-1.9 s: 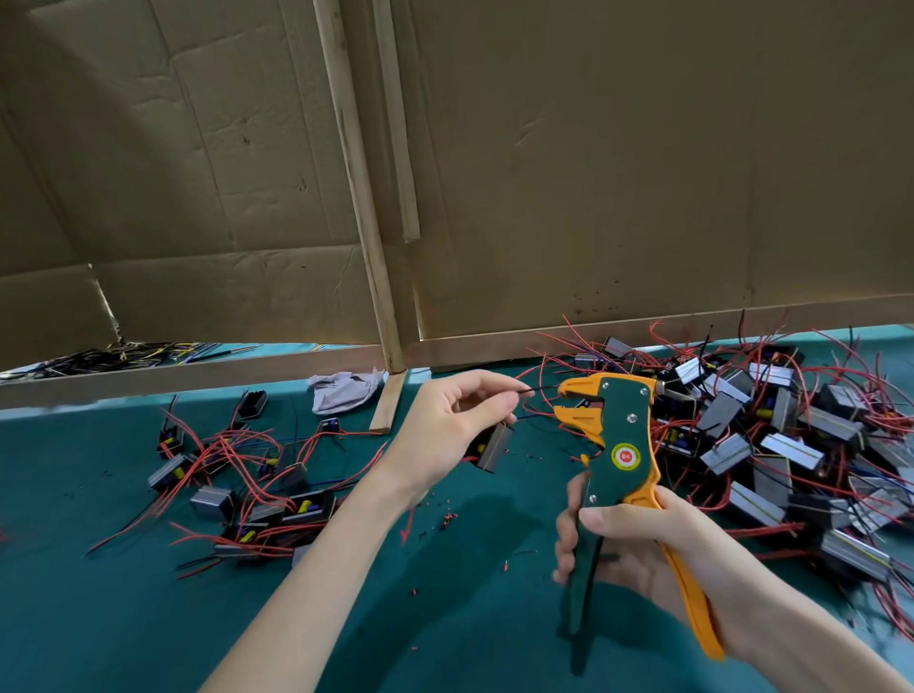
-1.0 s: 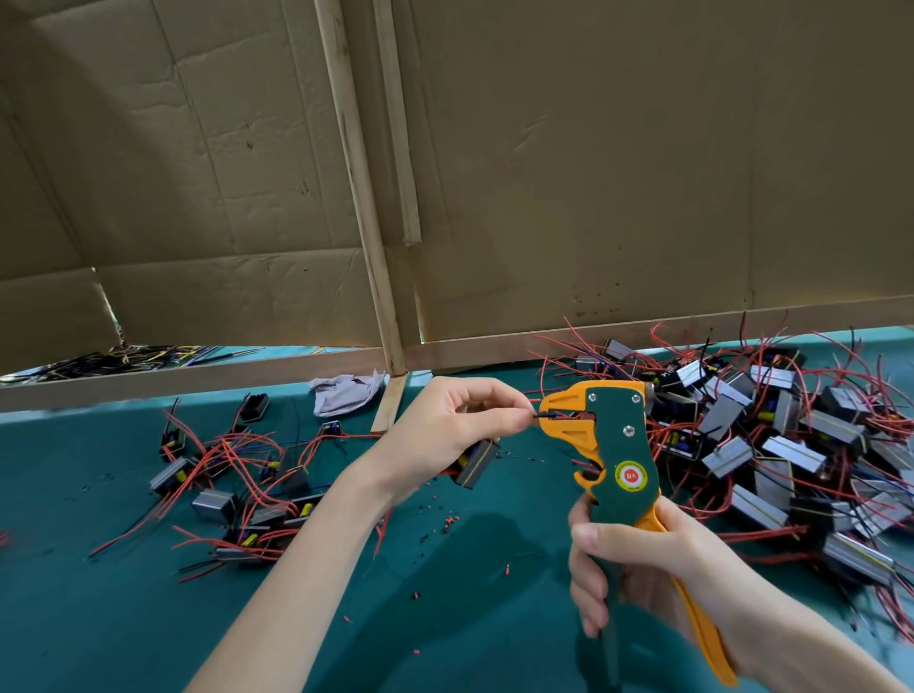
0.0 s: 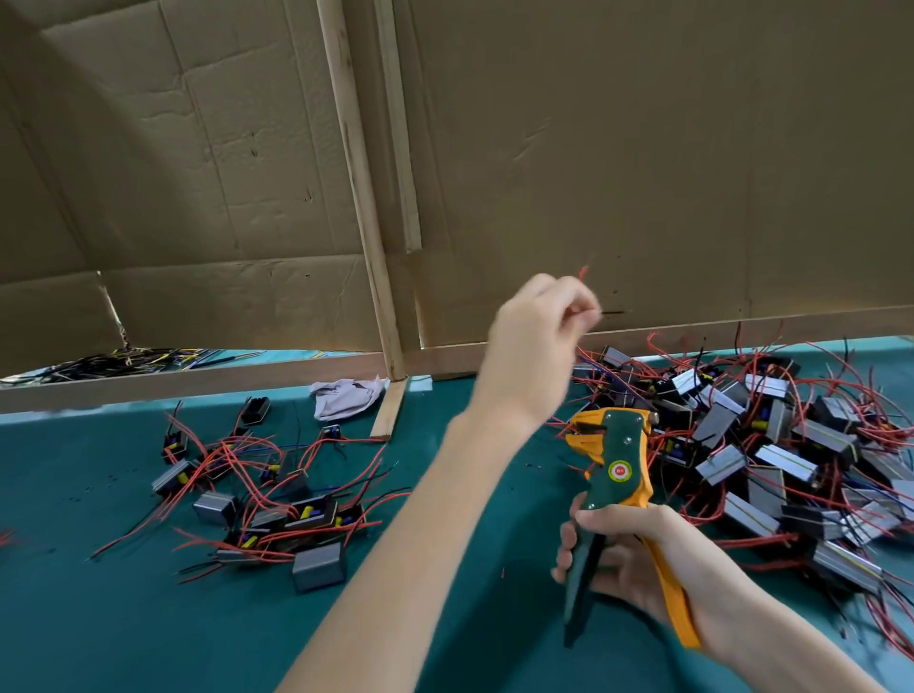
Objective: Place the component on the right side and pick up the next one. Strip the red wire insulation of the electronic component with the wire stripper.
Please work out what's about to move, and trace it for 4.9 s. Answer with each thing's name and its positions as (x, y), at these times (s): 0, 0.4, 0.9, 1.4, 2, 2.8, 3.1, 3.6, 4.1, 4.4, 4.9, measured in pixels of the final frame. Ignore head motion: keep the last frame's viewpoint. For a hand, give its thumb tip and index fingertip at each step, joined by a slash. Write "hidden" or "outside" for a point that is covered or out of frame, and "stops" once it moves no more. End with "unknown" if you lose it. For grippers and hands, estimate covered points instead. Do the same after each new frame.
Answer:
green and orange wire stripper: (618, 483) (618, 486) (617, 487) (618, 488) (621, 486) (625, 476) (642, 465) (629, 480) (620, 491) (628, 488) (638, 465)
small grey component with red wires: (291, 487) (291, 487) (367, 451) (435, 419) (448, 503) (456, 499) (450, 459) (465, 461) (458, 467) (461, 481) (445, 498)
left hand: (582, 314)/(589, 321) (546, 387)/(593, 375) (318, 447)/(321, 415) (402, 357)/(405, 361) (427, 434)/(447, 436) (485, 440)/(490, 442) (500, 399)/(509, 402) (532, 405)/(535, 416) (523, 422)/(531, 431) (507, 431)/(505, 405) (488, 398)/(494, 435)
right hand: (573, 537)/(563, 524) (572, 541)/(566, 527) (573, 539)/(562, 523) (576, 539)/(565, 527) (577, 529)/(567, 522) (578, 535)/(561, 506) (595, 525)/(573, 494) (573, 551)/(563, 524) (561, 552)/(566, 545) (561, 538)/(591, 558) (586, 514)/(573, 495)

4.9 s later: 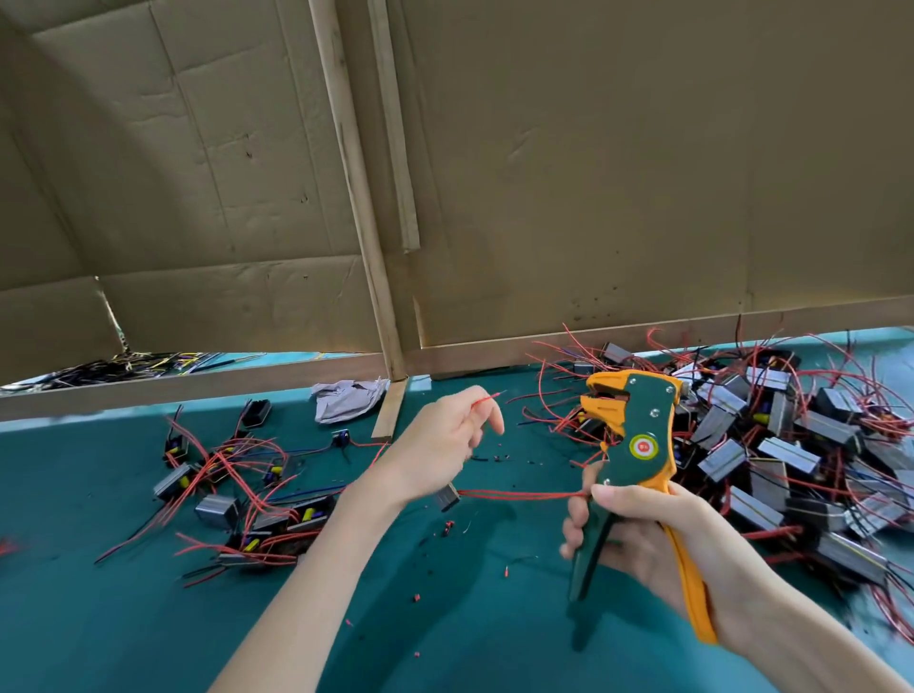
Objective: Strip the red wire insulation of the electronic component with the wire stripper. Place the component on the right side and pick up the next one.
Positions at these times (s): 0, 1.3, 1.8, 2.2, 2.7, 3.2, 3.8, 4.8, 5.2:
green and orange wire stripper: (641, 460) (628, 476) (629, 473) (629, 471) (629, 470) (628, 476) (628, 480) (614, 478) (610, 483)
small grey component with red wires: (447, 497) (484, 474) (480, 453) (478, 436) (475, 416) (725, 344) (710, 350) stops
small grey component with red wires: (314, 568) (314, 568) (314, 568) (314, 568) (314, 568) (314, 568) (321, 576) (457, 489) (453, 486)
left hand: (488, 396)/(495, 433) (541, 393)/(543, 413) unknown
right hand: (589, 510)/(576, 492) (608, 556)/(567, 528) unknown

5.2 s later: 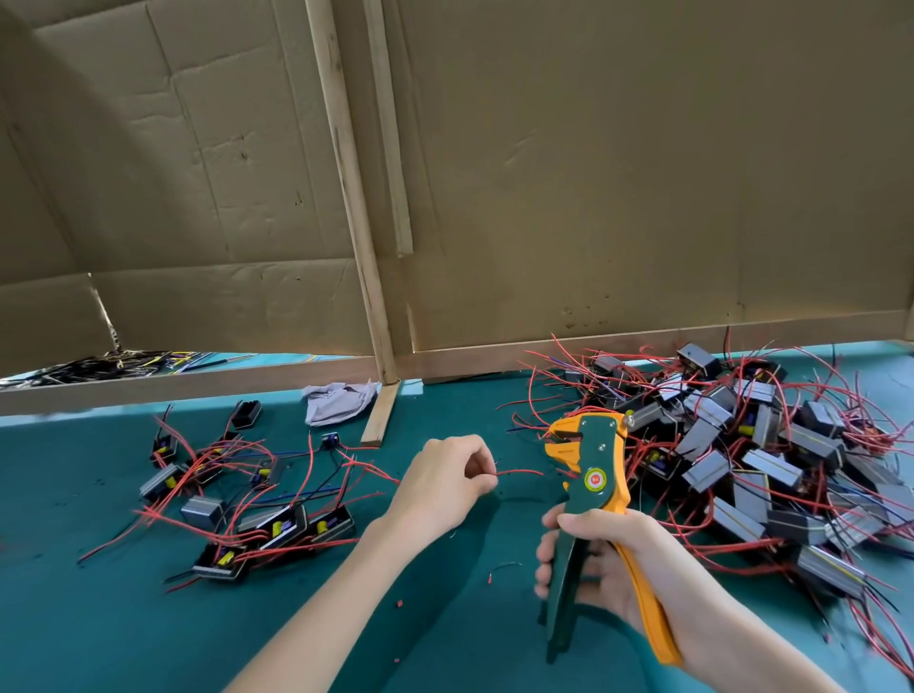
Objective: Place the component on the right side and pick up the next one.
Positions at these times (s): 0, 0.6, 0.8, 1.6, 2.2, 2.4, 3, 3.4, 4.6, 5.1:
small grey component with red wires: (436, 493) (430, 489) (421, 489) (442, 493) (430, 498) (443, 513) (428, 495) (434, 487) (433, 506) (499, 413)
left hand: (492, 480)/(491, 479) (463, 431)/(453, 426) (462, 426)/(467, 421) (510, 422)/(509, 431) (513, 442)/(501, 451) (481, 409)/(476, 425) (449, 409)/(448, 440) (494, 419)/(512, 418) (498, 441)/(505, 449) (529, 349)/(539, 355)
right hand: (559, 538)/(536, 533) (557, 536)/(534, 532) (557, 541)/(531, 530) (549, 581)/(536, 548) (528, 583)/(537, 574) (527, 556)/(560, 591) (554, 550)/(539, 530) (550, 578)/(533, 550) (537, 578)/(528, 572) (550, 551)/(528, 539)

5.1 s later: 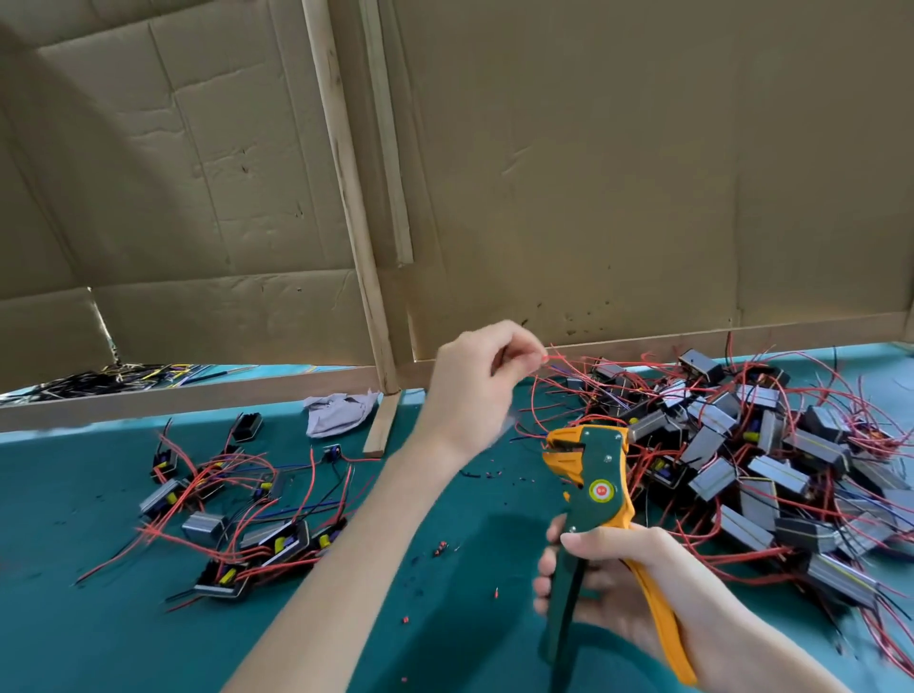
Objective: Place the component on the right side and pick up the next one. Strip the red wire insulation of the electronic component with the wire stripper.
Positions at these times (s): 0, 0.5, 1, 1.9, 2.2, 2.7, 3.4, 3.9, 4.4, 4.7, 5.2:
green and orange wire stripper: (600, 502) (606, 501) (612, 497) (609, 497) (610, 495) (611, 494) (611, 492) (600, 517) (611, 521) (619, 498) (607, 510)
small grey component with red wires: (506, 424) (613, 386) stops
small grey component with red wires: (327, 536) (327, 536) (327, 536) (439, 424) (477, 489) (482, 484) (473, 467) (443, 477) (439, 487) (463, 475) (443, 480)
left hand: (534, 358)/(544, 365) (511, 395)/(570, 399) (351, 490)/(344, 488) (417, 343)/(429, 350) (480, 437)/(501, 420) (490, 427)/(489, 432) (504, 419)/(512, 421) (507, 444)/(510, 455) (510, 445)/(508, 455) (497, 415)/(499, 444) (506, 421)/(503, 438)
right hand: (560, 564)/(537, 552) (574, 557)/(541, 544) (569, 558)/(551, 537) (572, 554)/(549, 537) (576, 554)/(549, 537) (579, 562)/(548, 538) (582, 568)/(550, 543) (560, 609)/(544, 584) (554, 595)/(562, 596) (563, 574)/(571, 571) (564, 600)/(546, 574)

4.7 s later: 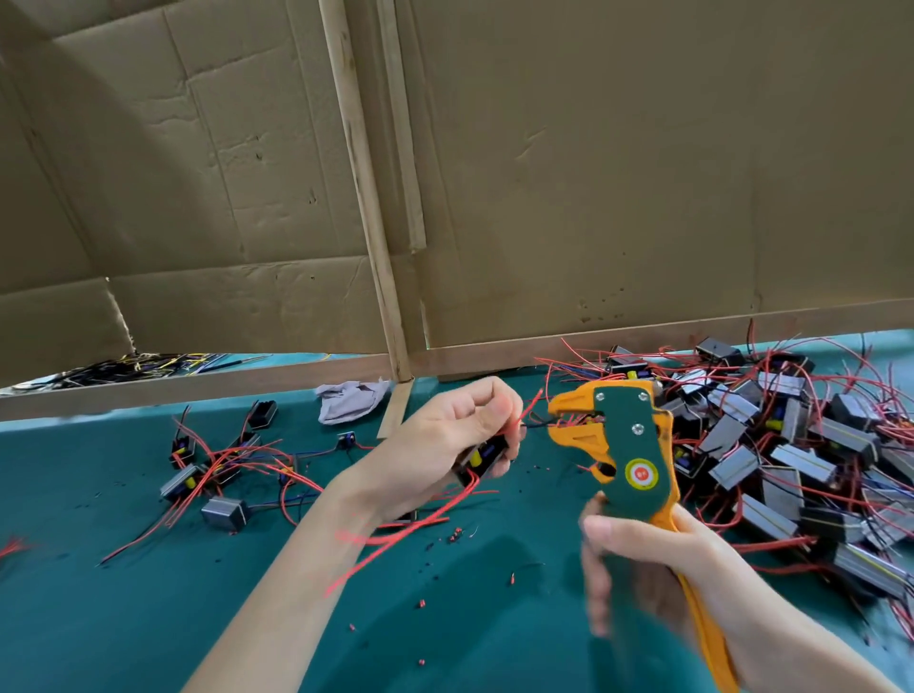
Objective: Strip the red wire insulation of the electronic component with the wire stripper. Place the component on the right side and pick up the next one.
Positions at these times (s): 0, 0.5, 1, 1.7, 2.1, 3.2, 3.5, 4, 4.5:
green and orange wire stripper: (638, 483) (626, 495) (623, 500) (622, 486) (623, 485) (627, 486) (625, 481) (636, 480) (637, 488)
small grey component with red wires: (481, 457) (461, 461) (460, 461) (457, 460) (555, 334) (670, 377) stops
small grey component with red wires: (392, 508) (392, 508) (392, 508) (392, 508) (392, 508) (421, 480) (466, 449) (484, 456) (482, 460)
left hand: (514, 400)/(515, 429) (522, 406)/(519, 423) (528, 425)/(529, 431) (503, 413)/(510, 426) (546, 281)/(555, 280) (456, 465)/(450, 475) (490, 402)/(526, 397) (549, 401)/(544, 409) (544, 415)/(540, 424)
right hand: (582, 557)/(589, 556) (584, 583)/(564, 558) (575, 581)/(568, 565) (577, 558)/(553, 538) (577, 561)/(560, 532) (591, 520)/(567, 525) (595, 538)/(566, 534) (599, 541)/(569, 531) (579, 550)/(574, 542)

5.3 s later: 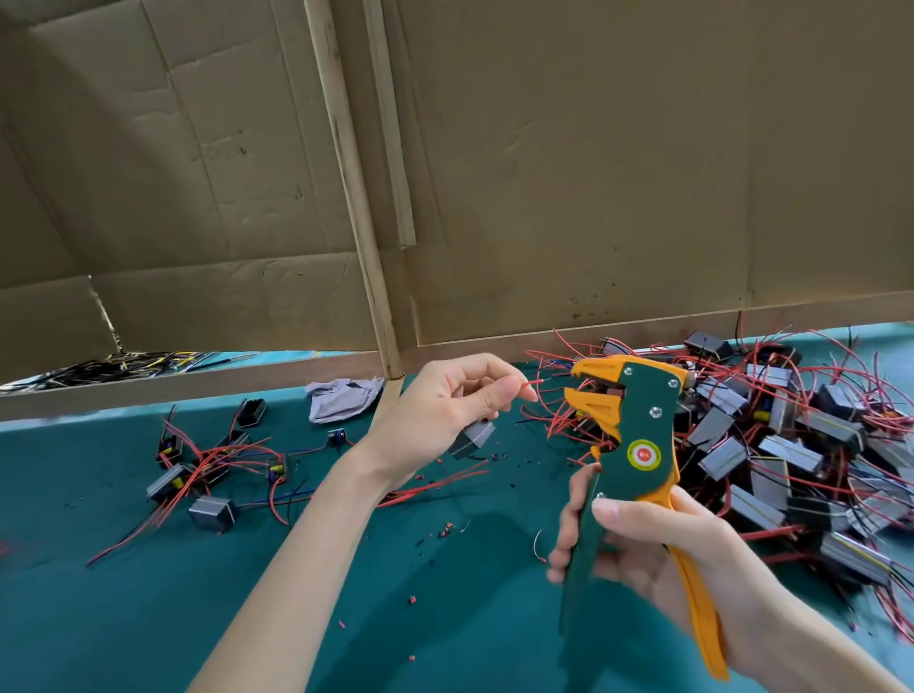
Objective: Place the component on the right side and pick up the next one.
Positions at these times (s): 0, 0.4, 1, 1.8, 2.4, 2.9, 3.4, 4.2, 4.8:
green and orange wire stripper: (641, 467) (629, 481) (640, 482) (626, 474) (633, 468) (641, 464) (646, 466) (634, 466) (633, 467)
small grey component with red wires: (473, 437) (475, 452) (464, 465) (631, 327) hidden hidden hidden hidden hidden
small grey component with red wires: (373, 493) (373, 493) (373, 493) (373, 493) (373, 493) (406, 403) (439, 495) (432, 490) (439, 476)
left hand: (522, 380)/(533, 400) (540, 393)/(546, 424) (537, 410)/(541, 442) (633, 292)/(644, 295) (384, 478)/(401, 456) (405, 402)/(399, 395) (456, 474)/(437, 476) (398, 490)/(447, 506) (384, 487)/(438, 499)
right hand: (583, 528)/(567, 515) (584, 559)/(557, 537) (563, 535)/(604, 571) (575, 526)/(556, 518) (581, 540)/(565, 504) (593, 534)/(572, 498) (600, 514)/(574, 497) (590, 552)/(567, 506) (589, 538)/(569, 513)

